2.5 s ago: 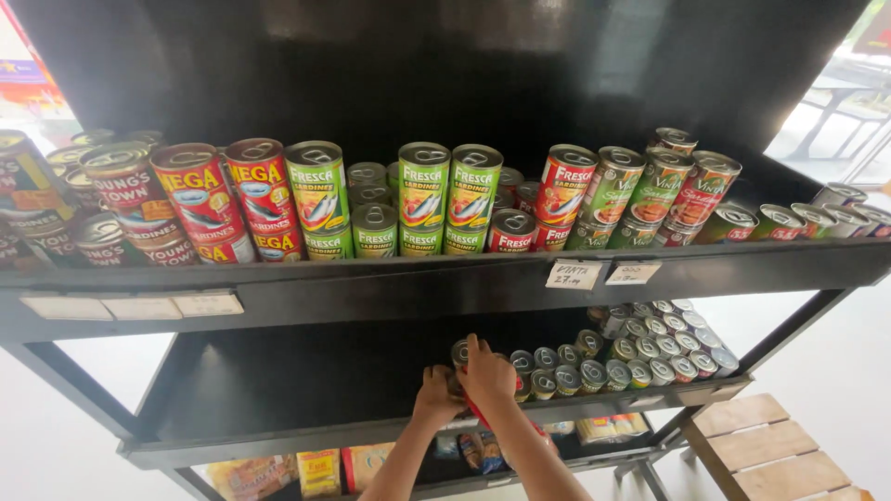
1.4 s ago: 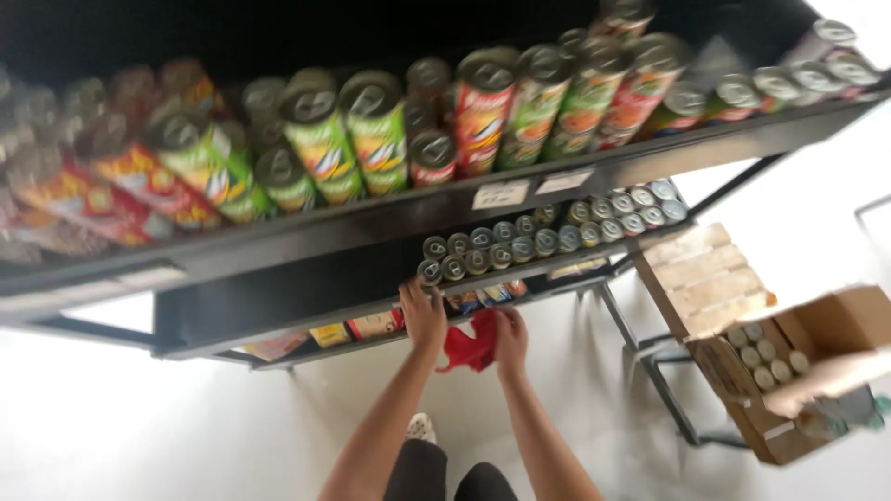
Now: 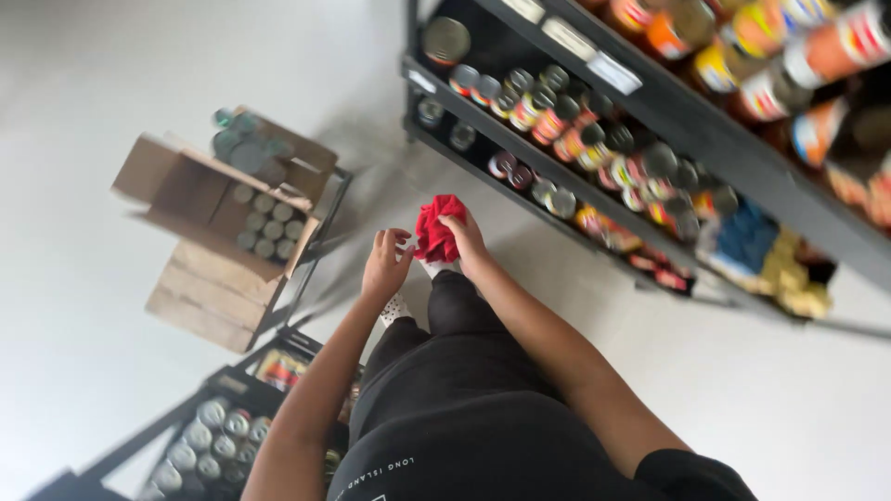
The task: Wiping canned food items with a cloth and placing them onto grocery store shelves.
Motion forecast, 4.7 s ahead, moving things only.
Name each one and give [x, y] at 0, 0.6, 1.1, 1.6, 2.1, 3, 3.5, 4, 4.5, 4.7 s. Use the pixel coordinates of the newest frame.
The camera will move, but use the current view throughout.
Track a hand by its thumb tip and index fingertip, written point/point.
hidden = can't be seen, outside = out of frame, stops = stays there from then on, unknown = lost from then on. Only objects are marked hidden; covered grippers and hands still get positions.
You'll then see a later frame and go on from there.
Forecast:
red cloth: [439, 230] [501, 292] [475, 273] [385, 228] [275, 158] [214, 157] [204, 174] [223, 175] stops
small green and yellow can: [244, 193] [244, 193] [244, 193] [244, 193] [244, 193] [244, 193] [244, 193] [226, 184] [239, 195] [233, 194]
small green and yellow can: [263, 203] [263, 203] [263, 203] [263, 203] [263, 203] [263, 203] [263, 203] [263, 203] [241, 199] [237, 198]
left hand: [414, 249]/[406, 238] [477, 279]/[480, 272] [461, 259]/[462, 253] [368, 216]/[368, 207] [209, 230]/[201, 230] [258, 233]/[238, 226] [253, 200]/[221, 185] [236, 190]/[203, 186] [236, 194]/[219, 209] [209, 187]/[207, 203]
right hand: [430, 210]/[439, 197] [513, 273]/[521, 273] [477, 250]/[492, 245] [370, 208]/[383, 198] [247, 162]/[264, 142] [220, 157]/[205, 141] [211, 189]/[199, 173] [230, 185]/[220, 172] stops

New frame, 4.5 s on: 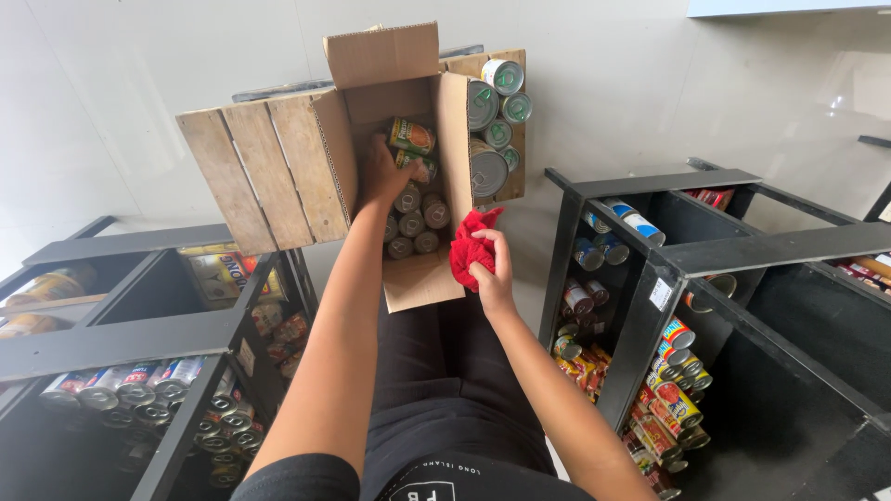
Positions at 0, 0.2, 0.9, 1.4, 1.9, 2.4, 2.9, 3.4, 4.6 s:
red cloth: [473, 248] [472, 247] [479, 246] [458, 300] [548, 427] outside outside outside outside
small green and yellow can: [412, 136] [410, 135] [409, 135] [457, 303] [551, 382] outside outside outside outside
left hand: [421, 161]/[383, 138] [409, 128]/[379, 120] [422, 139]/[383, 120] [450, 265]/[459, 260] [519, 378]/[544, 345] outside outside outside outside
right hand: [469, 271]/[471, 238] [467, 270]/[469, 238] [474, 268]/[483, 231] [450, 334]/[452, 282] [540, 449]/[531, 408] outside outside outside outside

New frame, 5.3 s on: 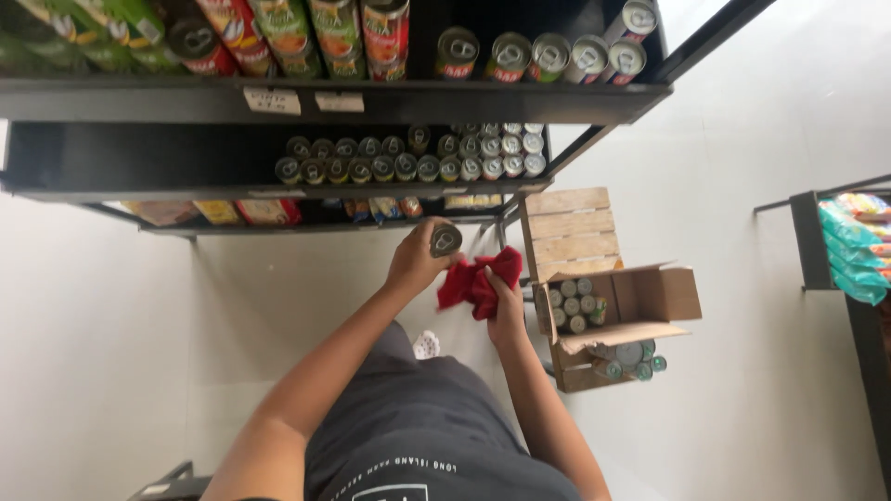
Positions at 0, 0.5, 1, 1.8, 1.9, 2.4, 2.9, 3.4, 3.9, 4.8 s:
red cloth: [479, 283] [494, 154] [459, 144] [462, 159] [466, 164] [498, 294] [657, 363] [618, 323] [630, 309] [656, 311]
small green and yellow can: [444, 241] [393, 154] [385, 126] [412, 140] [414, 141] hidden hidden hidden hidden hidden
small green and yellow can: [599, 310] [599, 310] [599, 310] [599, 310] [599, 310] [599, 310] [599, 310] hidden hidden [635, 284]
left hand: [463, 260]/[446, 227] [410, 157]/[390, 131] [399, 130]/[381, 108] [416, 144]/[408, 132] [407, 139]/[409, 124] [479, 286]/[486, 276] [587, 324]/[603, 314] [593, 297]/[595, 288] [597, 295]/[597, 288] [652, 284]/[640, 266]
right hand: [483, 259]/[493, 260] [456, 158]/[446, 150] [414, 139]/[416, 126] [432, 148]/[437, 138] [444, 143]/[447, 136] [524, 283]/[516, 291] [696, 371]/[682, 368] [615, 301]/[616, 289] [614, 288]/[615, 277] [652, 285]/[638, 284]

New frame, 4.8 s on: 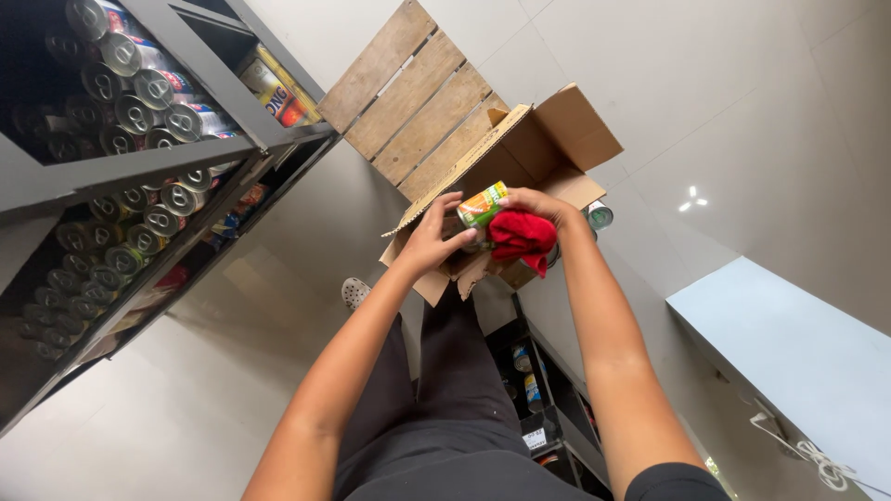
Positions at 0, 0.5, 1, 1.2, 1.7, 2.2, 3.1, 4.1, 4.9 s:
red cloth: [522, 237] [495, 265] [478, 274] [492, 297] [396, 403] outside outside outside outside
small green and yellow can: [483, 206] [459, 218] [439, 237] stops
small green and yellow can: hidden hidden [469, 237] [473, 258] [390, 396] outside hidden outside outside
left hand: [477, 233]/[461, 196] [465, 235]/[450, 225] [441, 257]/[425, 254] [457, 290]/[443, 239] [413, 432]/[401, 383] outside outside outside outside
right hand: [498, 204]/[489, 200] [462, 235]/[473, 223] [467, 248]/[463, 221] [475, 265]/[485, 245] [388, 388]/[403, 374] outside outside outside outside

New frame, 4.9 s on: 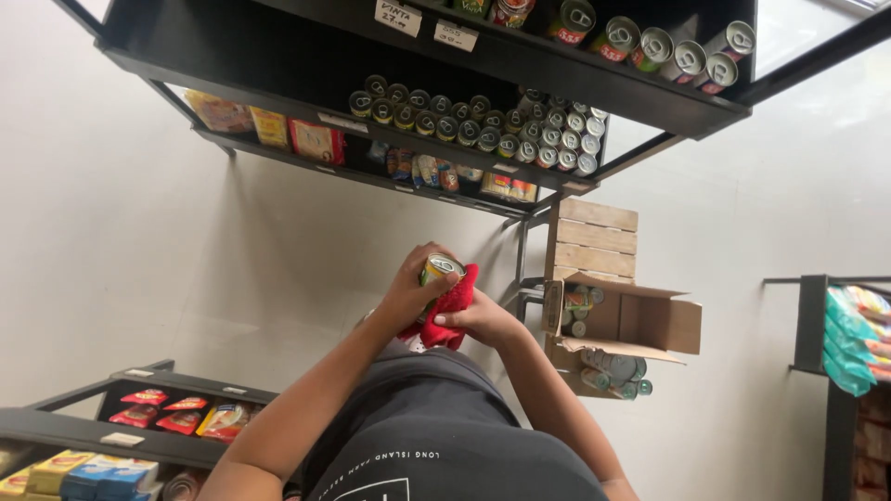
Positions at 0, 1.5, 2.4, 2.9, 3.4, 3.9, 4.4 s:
red cloth: [448, 309] [349, 224] [337, 301] [346, 260] [327, 167] [358, 134] [375, 113]
small green and yellow can: [440, 274] [314, 228] [287, 315] [291, 220] [314, 130] [351, 75] [391, 68]
left hand: [462, 279]/[458, 263] [344, 177]/[368, 217] [328, 282]/[311, 319] [306, 211]/[305, 203] [324, 147]/[317, 116] [352, 87]/[353, 58] [389, 78]/[388, 58]
right hand: [433, 322]/[432, 294] [333, 224]/[360, 205] [341, 281]/[347, 289] [356, 242]/[360, 255] [326, 151]/[337, 162] [348, 121]/[371, 118] [370, 108]/[391, 85]

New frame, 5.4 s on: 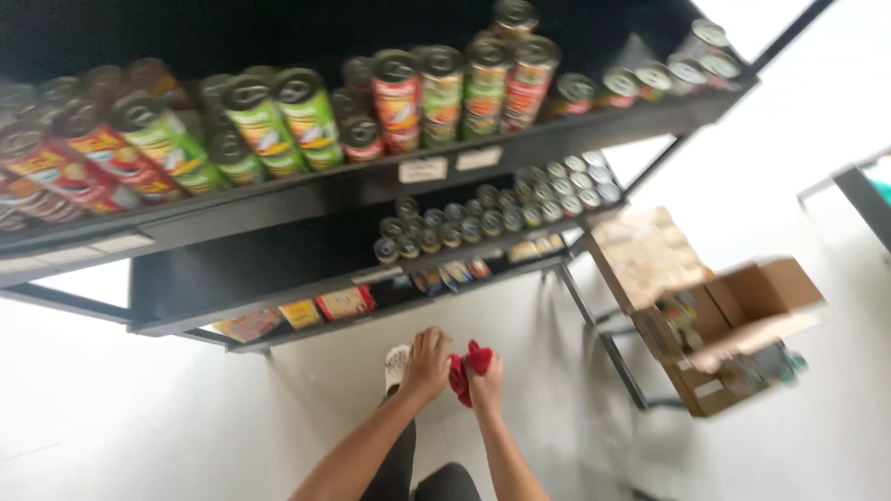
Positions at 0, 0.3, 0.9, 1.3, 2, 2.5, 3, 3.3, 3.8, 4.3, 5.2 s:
red cloth: [468, 372] [558, 430] [742, 398] [799, 329] [752, 319] [721, 311] [776, 299] [809, 281] [825, 235] [733, 300] [871, 355]
small green and yellow can: [681, 317] [681, 317] [681, 317] [681, 317] [692, 306] [693, 334] [724, 285] [743, 268] [703, 299] [665, 382] [803, 370]
small green and yellow can: [697, 298] [697, 298] [697, 298] [697, 298] hidden hidden [756, 284] [783, 273] [756, 304] [726, 372] [851, 335]
left hand: [449, 360]/[449, 341] [482, 424]/[491, 401] [590, 320]/[593, 312] [695, 302]/[693, 293] [688, 313]/[689, 289] [702, 329]/[670, 324] [724, 262]/[738, 281] [735, 237]/[768, 252] [679, 264]/[723, 271] [646, 358]/[684, 332] [776, 350]/[848, 343]
right hand: [464, 359]/[473, 358] [556, 411]/[567, 412] [751, 387]/[764, 396] [800, 314]/[812, 324] [714, 306]/[699, 293] [704, 306]/[697, 292] [774, 279]/[758, 280] [787, 263]/[770, 264] [812, 237]/[813, 246] [736, 280]/[725, 290] [848, 387]/[878, 366]

